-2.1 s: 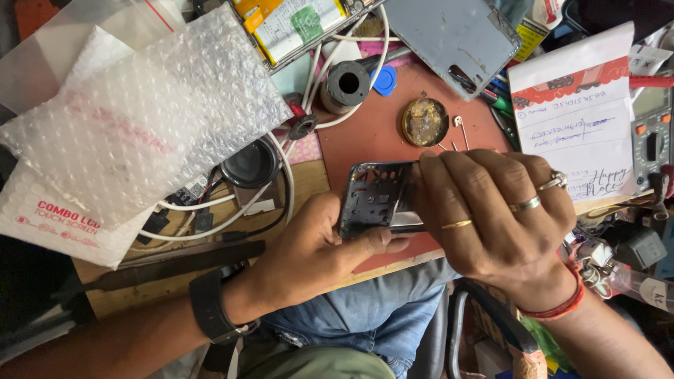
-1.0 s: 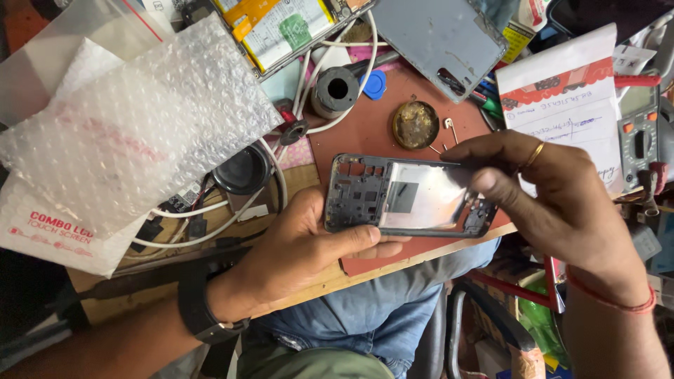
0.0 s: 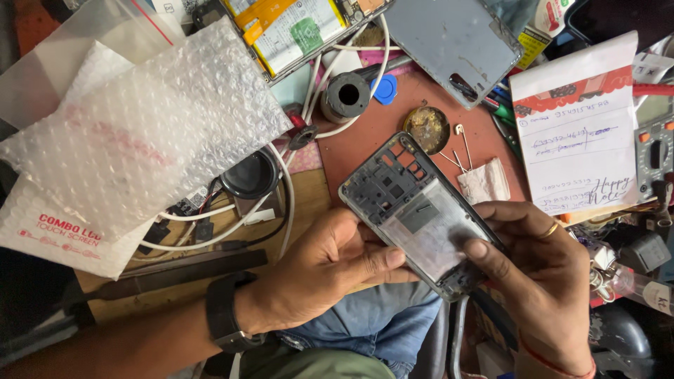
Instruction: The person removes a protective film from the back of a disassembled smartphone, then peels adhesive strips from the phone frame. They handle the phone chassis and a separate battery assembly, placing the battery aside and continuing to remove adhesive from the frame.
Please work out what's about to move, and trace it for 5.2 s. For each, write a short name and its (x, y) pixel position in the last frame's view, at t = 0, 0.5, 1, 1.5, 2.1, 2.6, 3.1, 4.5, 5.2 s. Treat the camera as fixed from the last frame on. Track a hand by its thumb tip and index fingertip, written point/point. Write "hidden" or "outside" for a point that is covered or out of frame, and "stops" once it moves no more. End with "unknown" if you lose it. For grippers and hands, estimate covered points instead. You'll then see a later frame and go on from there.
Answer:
dark phone housing frame with silver plate: (421, 216) (414, 216) (411, 216) (405, 213) (410, 213) (414, 217) (415, 220) (418, 254) (403, 238)
phone chassis with yellow-taped battery: (301, 29) (301, 29) (301, 29) (301, 29) (301, 29) (301, 29) (301, 29) (442, 49) (512, 206)
left hand: (399, 252)/(421, 224) (396, 257)/(419, 234) (393, 257)/(415, 231) (389, 255)/(408, 230) (394, 259)/(409, 240) (395, 262)/(411, 239) (393, 259)/(410, 229) (389, 281)/(414, 245) (375, 276)/(395, 244)
right hand: (472, 243)/(479, 208) (437, 230)/(439, 206) (477, 201)/(482, 193) (452, 183)/(458, 176) (455, 183)/(463, 182) (455, 196)/(457, 184) (476, 194)/(479, 176) (481, 97)/outside (557, 250)/(579, 198)

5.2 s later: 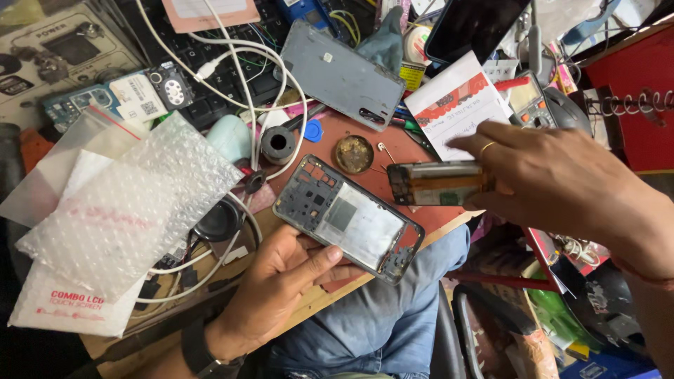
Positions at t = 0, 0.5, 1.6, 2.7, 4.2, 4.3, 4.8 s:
dark phone housing frame with silver plate: (349, 218) (349, 222) (334, 210) (340, 210) (339, 209) (340, 210) (346, 204)
phone chassis with yellow-taped battery: (442, 184) (462, 190) (487, 225) (438, 139) (344, 210) stops
left hand: (333, 250)/(346, 226) (335, 254)/(345, 232) (327, 241)/(336, 214) (331, 240)/(339, 215) (332, 235)/(338, 201) (332, 232)/(339, 200) (335, 228)/(340, 200)
right hand: (471, 203)/(475, 162) (471, 212)/(465, 191) (508, 227)/(482, 203) (452, 141)/(432, 143) (363, 214)/(360, 176) (362, 215)/(360, 176) (363, 209)/(378, 181)

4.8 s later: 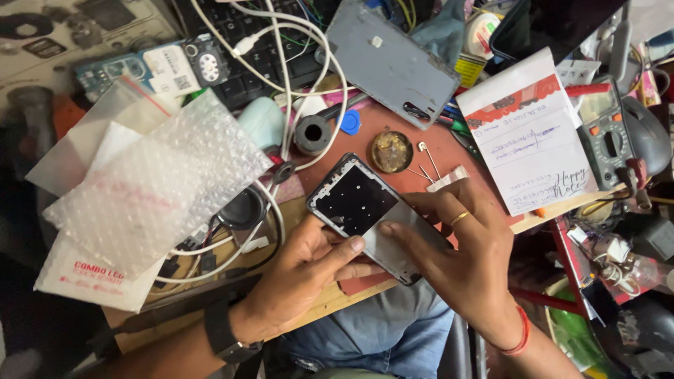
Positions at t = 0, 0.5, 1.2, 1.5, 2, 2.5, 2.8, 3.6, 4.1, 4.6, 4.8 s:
dark phone housing frame with silver plate: (371, 217) (386, 226) (428, 231) (436, 231) (444, 238) (445, 237) (448, 236) (433, 220) (446, 233) (453, 243) (457, 246)
phone chassis with yellow-taped battery: (372, 221) (385, 227) (426, 230) (434, 230) (443, 239) (445, 237) (448, 236) (432, 220) (446, 233) (453, 243) (457, 246)
left hand: (356, 243)/(365, 210) (369, 240)/(376, 219) (430, 225)/(415, 193) (432, 219)/(417, 189) (427, 213)/(416, 193) (435, 224)/(416, 185) (436, 216)/(420, 184) (442, 220)/(419, 169) (443, 230)/(422, 179) (443, 238)/(430, 212) (444, 243)/(438, 222)
right hand: (389, 226)/(411, 197) (415, 235)/(417, 220) (441, 253)/(458, 260) (475, 281)/(464, 258) (475, 314)/(473, 286) (472, 318)/(480, 293) (473, 313)/(482, 289) (487, 274)/(496, 235) (485, 195)/(477, 176) (489, 209)/(483, 188) (489, 223)/(482, 191)

